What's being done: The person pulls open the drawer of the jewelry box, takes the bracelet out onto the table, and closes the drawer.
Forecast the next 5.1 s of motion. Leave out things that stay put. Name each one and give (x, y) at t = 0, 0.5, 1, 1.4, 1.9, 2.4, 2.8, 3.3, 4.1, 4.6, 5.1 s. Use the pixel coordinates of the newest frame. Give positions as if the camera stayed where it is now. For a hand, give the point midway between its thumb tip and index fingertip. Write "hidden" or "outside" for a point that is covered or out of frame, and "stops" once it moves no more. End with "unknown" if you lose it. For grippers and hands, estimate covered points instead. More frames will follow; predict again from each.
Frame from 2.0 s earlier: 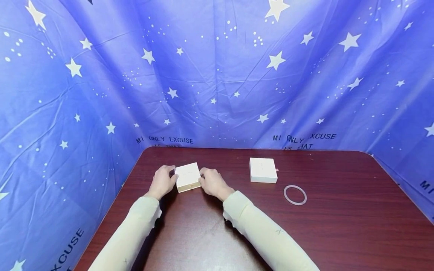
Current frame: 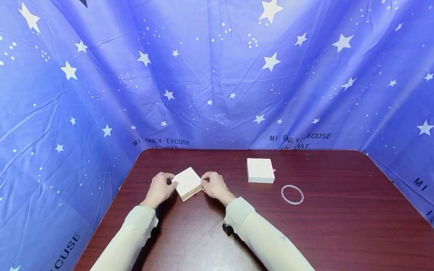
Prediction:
white jewelry box with sliding drawer: (188, 184) (190, 185) (192, 186) (194, 187) (196, 188) (198, 188) (197, 189) (199, 191) (202, 191) (205, 192) (208, 192)
left hand: (180, 181) (182, 183) (185, 184) (187, 186) (189, 187) (189, 189) (189, 190) (191, 191) (195, 192) (198, 194) (201, 195)
right hand: (206, 182) (209, 183) (213, 183) (215, 183) (217, 182) (219, 184) (218, 184) (220, 185) (222, 184) (224, 187) (226, 188)

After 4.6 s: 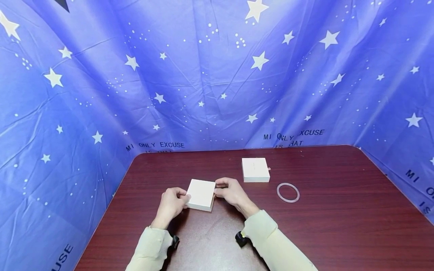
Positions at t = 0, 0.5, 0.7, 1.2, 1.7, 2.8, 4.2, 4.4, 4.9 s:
white jewelry box with sliding drawer: (201, 194) (203, 195) (203, 195) (206, 195) (208, 195) (211, 196) (216, 195) stops
left hand: (194, 197) (196, 198) (197, 198) (199, 199) (201, 198) (205, 199) (210, 199) stops
right hand: (220, 189) (222, 189) (222, 189) (224, 189) (226, 189) (229, 190) (234, 191) stops

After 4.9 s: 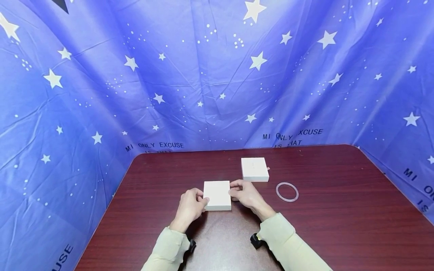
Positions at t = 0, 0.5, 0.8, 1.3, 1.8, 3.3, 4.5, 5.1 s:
right hand: (235, 190) (237, 190) (238, 193) (237, 195) (239, 197) (241, 197) (243, 196) (244, 196)

